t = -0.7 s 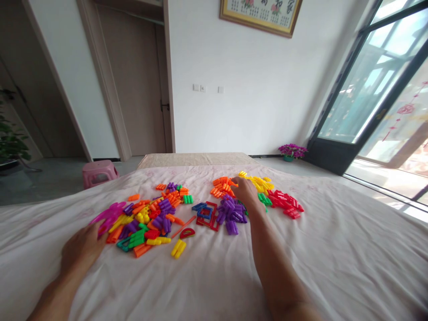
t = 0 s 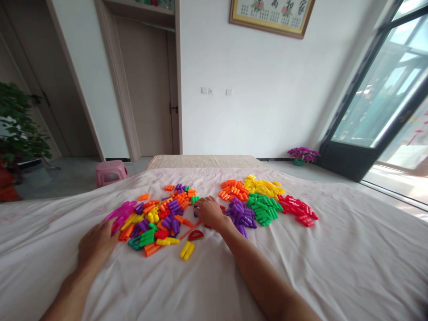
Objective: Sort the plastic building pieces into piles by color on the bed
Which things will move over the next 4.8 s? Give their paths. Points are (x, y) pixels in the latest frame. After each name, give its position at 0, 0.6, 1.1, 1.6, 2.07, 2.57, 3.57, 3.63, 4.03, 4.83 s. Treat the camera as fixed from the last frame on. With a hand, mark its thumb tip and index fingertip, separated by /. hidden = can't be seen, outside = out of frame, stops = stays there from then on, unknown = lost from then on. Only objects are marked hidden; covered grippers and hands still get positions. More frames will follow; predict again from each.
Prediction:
green plastic building piece: (195, 200) (195, 206) (195, 207) (250, 194) hidden hidden hidden hidden hidden hidden
orange plastic building piece: (179, 218) (179, 218) (179, 218) (179, 218) (179, 218) (180, 219) (223, 186) (222, 186) (217, 188) hidden
orange plastic building piece: (187, 223) (187, 223) (187, 223) (187, 223) (187, 223) (187, 223) (187, 223) (187, 223) (182, 221) (217, 191)
right hand: (195, 208)/(195, 209) (197, 209)/(193, 203) (197, 208)/(191, 205) (252, 190)/(247, 189) (235, 189)/(231, 188) (183, 227)/(183, 221) (221, 194)/(216, 188) (214, 198)/(208, 193) (183, 227)/(180, 219) (217, 196)/(217, 187)

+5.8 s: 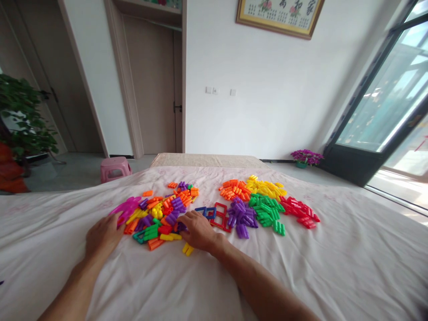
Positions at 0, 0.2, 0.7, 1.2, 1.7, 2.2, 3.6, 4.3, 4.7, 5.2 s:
purple plastic building piece: (181, 226) (191, 215) (232, 197) (232, 209) hidden hidden hidden hidden hidden hidden
purple plastic building piece: (173, 218) (173, 218) (173, 218) (173, 218) (173, 218) (171, 218) (231, 210) (224, 216) stops
right hand: (183, 233)/(176, 223) (191, 219)/(186, 210) (233, 203)/(230, 202) (240, 203)/(238, 204) (201, 216)/(193, 212) (169, 230)/(164, 222) (235, 200)/(233, 203) (190, 218)/(184, 213) (174, 225)/(169, 215) (181, 219)/(178, 215)

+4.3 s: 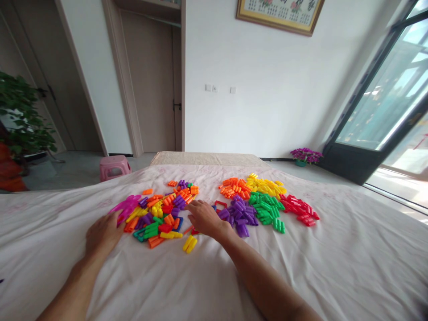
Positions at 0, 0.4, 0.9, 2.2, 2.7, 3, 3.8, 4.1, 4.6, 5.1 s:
purple plastic building piece: (175, 212) (175, 212) (176, 214) (178, 220) (180, 219) (182, 219) (184, 217) (186, 218) (190, 212) (229, 199)
right hand: (190, 216)/(184, 211) (174, 223)/(169, 213) (181, 217)/(178, 213) (180, 226)/(178, 218) (180, 227)/(180, 215) (179, 227)/(180, 215) (182, 225)/(184, 215) (184, 225)/(186, 216) (188, 217)/(189, 210) (230, 205)/(226, 199)

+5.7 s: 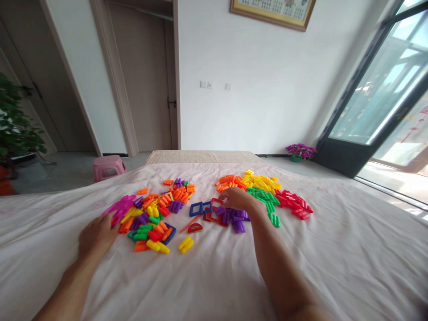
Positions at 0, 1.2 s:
right hand: (226, 205)/(218, 200) (173, 234)/(165, 230)

